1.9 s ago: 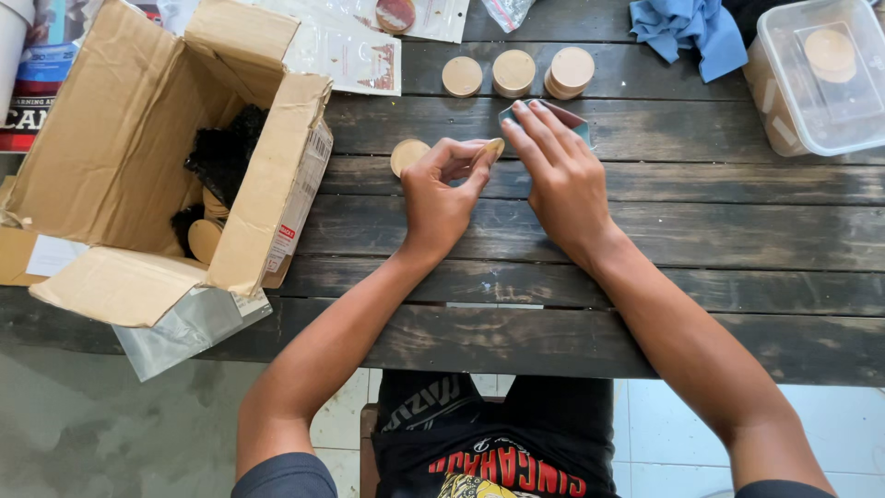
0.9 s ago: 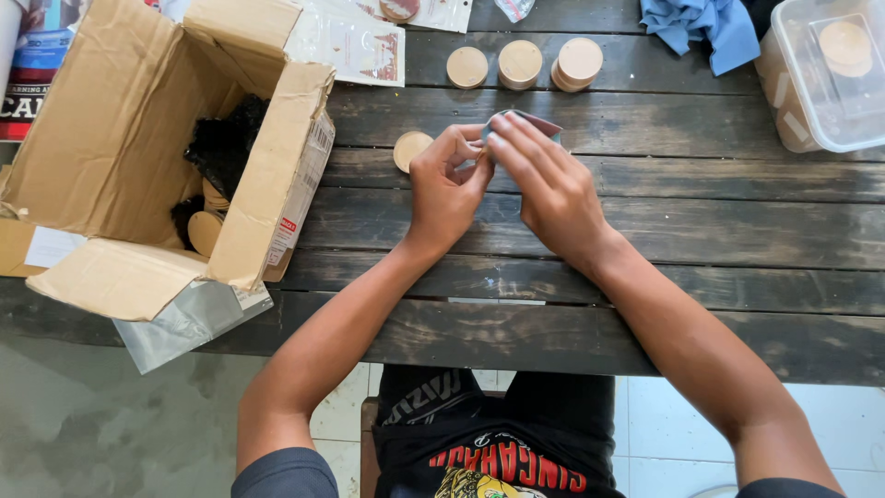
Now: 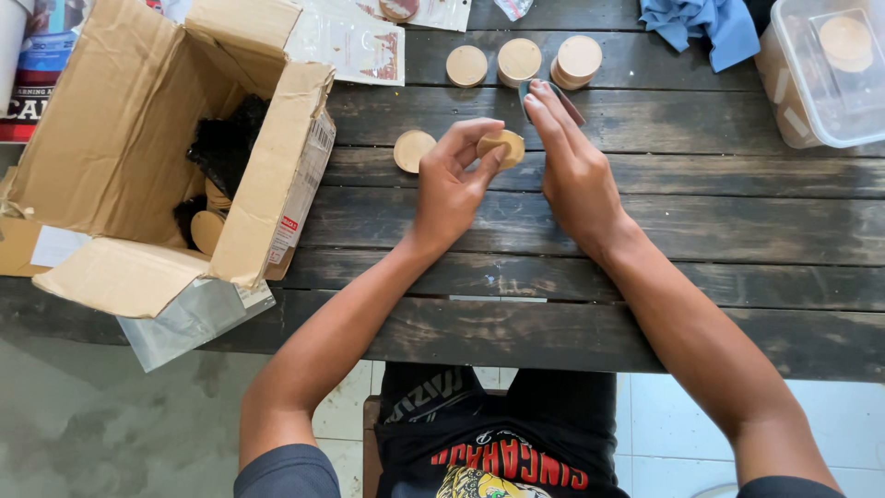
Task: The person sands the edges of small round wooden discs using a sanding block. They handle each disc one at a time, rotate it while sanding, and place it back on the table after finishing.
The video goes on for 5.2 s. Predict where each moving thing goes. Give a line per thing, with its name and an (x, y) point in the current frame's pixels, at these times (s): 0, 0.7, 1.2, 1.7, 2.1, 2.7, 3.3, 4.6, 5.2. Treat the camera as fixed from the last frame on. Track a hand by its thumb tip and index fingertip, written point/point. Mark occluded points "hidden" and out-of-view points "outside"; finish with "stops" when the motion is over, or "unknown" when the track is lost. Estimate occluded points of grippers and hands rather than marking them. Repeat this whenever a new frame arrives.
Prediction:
folded teal and maroon sandpaper: (550, 104) (530, 118) (529, 115) (553, 106) (518, 133) (537, 113) (516, 135) (534, 114) (516, 131)
left hand: (505, 151)/(500, 128) (494, 145)/(490, 140) (497, 149)/(487, 143) (497, 147)/(484, 147) (497, 155)/(480, 162) (502, 161)/(477, 175) (496, 155)/(478, 167) (494, 145)/(481, 151) (495, 151)/(487, 148)
right hand: (570, 140)/(529, 102) (531, 146)/(500, 123) (547, 148)/(506, 119) (566, 134)/(529, 106) (515, 159)/(481, 148) (549, 145)/(514, 116) (512, 164)/(478, 149) (547, 144)/(511, 114) (518, 164)/(477, 142)

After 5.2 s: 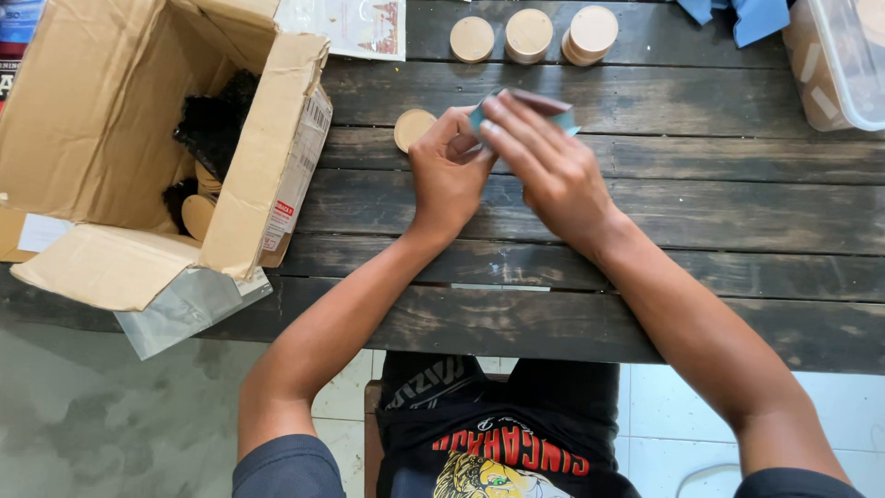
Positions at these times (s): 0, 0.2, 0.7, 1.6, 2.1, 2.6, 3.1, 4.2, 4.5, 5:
folded teal and maroon sandpaper: (526, 112) (545, 91) (557, 91) (527, 116) (520, 115) (548, 86) (540, 94) (535, 104) (555, 87) (543, 96)
left hand: (501, 133)/(493, 130) (506, 131)/(496, 136) (508, 131)/(491, 139) (501, 133)/(480, 149) (501, 135)/(473, 156) (502, 125)/(500, 107) (503, 127)/(485, 140) (502, 130)/(483, 148) (501, 128)/(482, 128) (505, 127)/(500, 121)
right hand: (527, 147)/(484, 123) (558, 123)/(519, 92) (570, 128)/(530, 88) (519, 149)/(486, 132) (535, 145)/(490, 124) (566, 119)/(540, 86) (544, 125)/(508, 97) (540, 140)/(496, 113) (565, 122)/(529, 84) (548, 133)/(514, 105)

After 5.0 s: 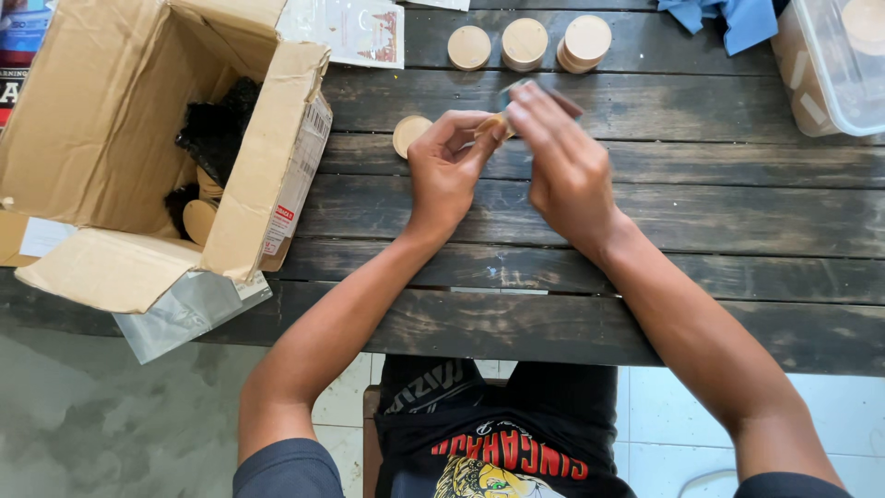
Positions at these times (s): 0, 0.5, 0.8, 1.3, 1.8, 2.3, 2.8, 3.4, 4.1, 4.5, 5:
folded teal and maroon sandpaper: (539, 100) (524, 122) (539, 99) (556, 88) (529, 105) (552, 92) (536, 101) (524, 114) (529, 115) (526, 117) (523, 120)
left hand: (502, 130)/(497, 125) (495, 133)/(483, 141) (504, 135)/(490, 143) (505, 131)/(488, 147) (499, 134)/(474, 151) (498, 128)/(494, 117) (502, 134)/(489, 143) (494, 135)/(476, 150) (496, 134)/(490, 129) (498, 138)/(489, 146) (490, 136)/(474, 153)
right hand: (544, 136)/(511, 109) (513, 155)/(476, 136) (544, 129)/(508, 102) (567, 127)/(529, 84) (535, 138)/(495, 112) (569, 126)/(533, 90) (544, 133)/(505, 106) (531, 146)/(490, 127) (534, 148)/(492, 129) (522, 153)/(484, 130) (530, 155)/(483, 137)

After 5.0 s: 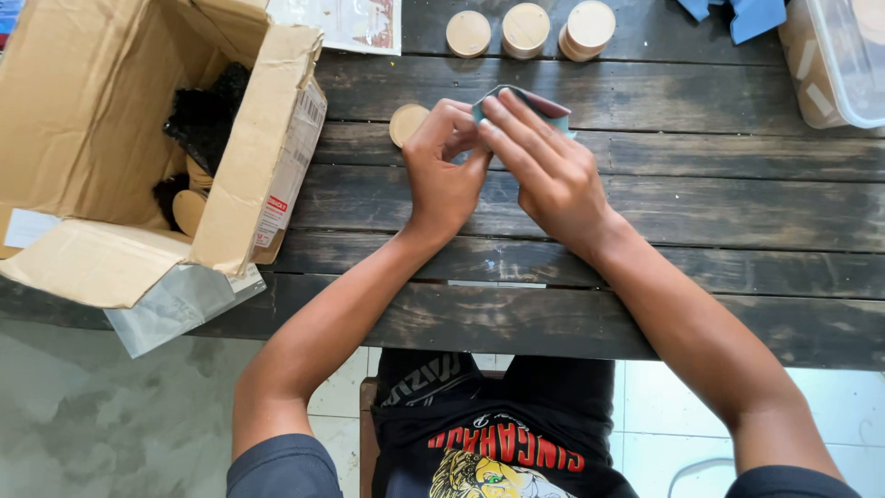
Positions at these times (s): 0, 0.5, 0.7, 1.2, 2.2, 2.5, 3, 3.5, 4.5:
folded teal and maroon sandpaper: (524, 109) (545, 80) (536, 92) (524, 105) (549, 90) (544, 89) (535, 90) (524, 96) (552, 77)
left hand: (489, 126)/(474, 143) (491, 115)/(482, 80) (496, 115)/(494, 104) (492, 123)/(480, 138) (505, 127)/(484, 139) (510, 128)/(501, 121) (505, 129)/(478, 146) (506, 124)/(481, 139) (506, 123)/(496, 109)
right hand: (531, 146)/(483, 126) (560, 116)/(525, 80) (544, 133)/(505, 104) (523, 140)/(481, 121) (569, 127)/(526, 87) (556, 125)/(509, 101) (545, 123)/(509, 93) (522, 130)/(492, 109) (541, 111)/(510, 90)

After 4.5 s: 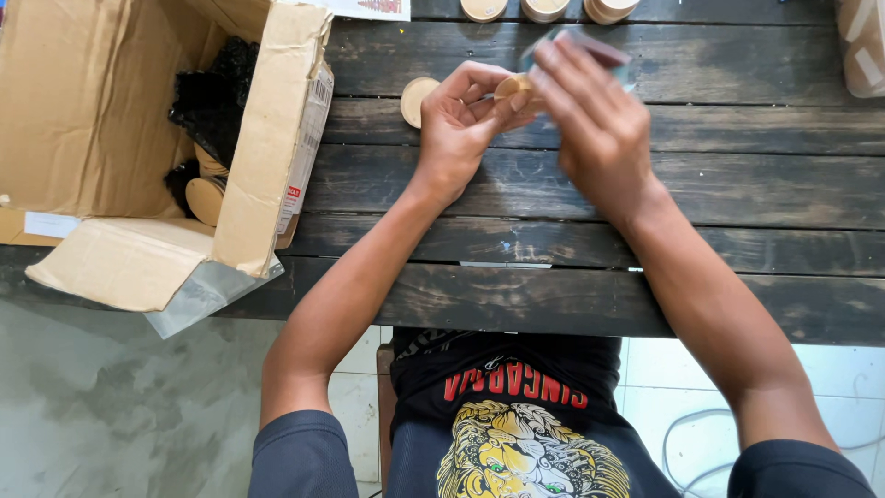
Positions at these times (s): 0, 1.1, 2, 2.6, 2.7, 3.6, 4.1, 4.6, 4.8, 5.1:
round wooden disc: (516, 91) (511, 89) (502, 88) (507, 94) (512, 92) (489, 39) outside stops
folded teal and maroon sandpaper: (577, 57) (580, 56) (564, 78) (569, 60) (590, 44) (632, 14) (641, 9) (630, 12) stops
left hand: (524, 104)/(513, 87) (513, 92)/(511, 59) (502, 88)/(500, 58) (508, 88)/(505, 58) (512, 91)/(509, 61) (505, 53)/outside (490, 7)/outside (496, 9)/outside (501, 18)/outside (489, 44)/outside
right hand: (563, 94)/(531, 71) (575, 96)/(534, 73) (535, 123)/(504, 104) (539, 97)/(510, 83) (576, 82)/(533, 60) (629, 61)/(585, 29) stops

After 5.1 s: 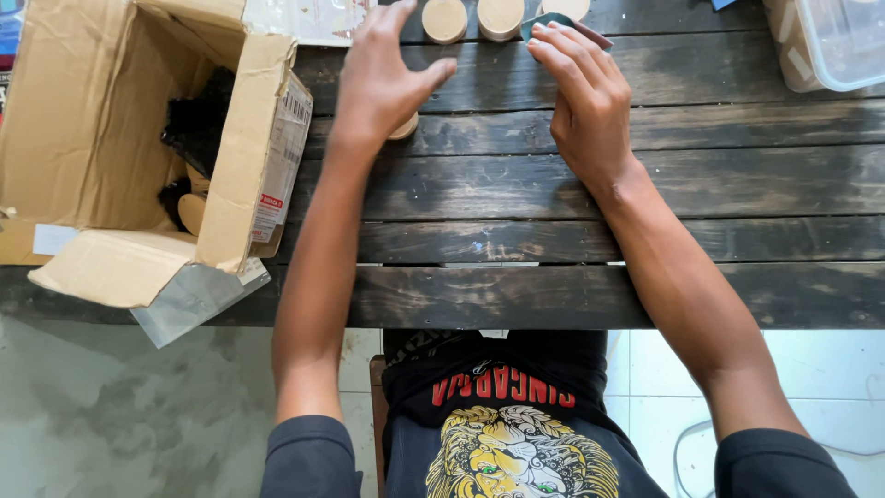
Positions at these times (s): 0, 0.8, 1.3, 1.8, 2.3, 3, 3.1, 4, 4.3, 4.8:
round wooden disc: (401, 120) (396, 109) (489, 90) (490, 90) (479, 93) (497, 95) (498, 96) (503, 105) (501, 108) (495, 109)
folded teal and maroon sandpaper: (564, 30) (558, 35) (557, 40) (543, 46) (524, 65) (540, 61) (537, 62) (526, 66) (510, 82) (523, 82)
left hand: (453, 64)/(416, 1) (412, 135)/(402, 59) (514, 97)/(488, 69) (492, 89)/(491, 49) (479, 90)/(467, 59) (492, 104)/(484, 92) (495, 105)/(485, 94) (495, 107)/(490, 102) (492, 113)/(492, 97) (489, 112)/(485, 97)
right hand: (571, 67)/(530, 45) (571, 74)/(525, 47) (571, 77)/(530, 49) (553, 71)/(520, 51) (521, 90)/(506, 89) (544, 85)/(525, 97) (542, 86)/(522, 95) (531, 86)/(518, 78) (528, 104)/(492, 87) (519, 107)/(483, 85)

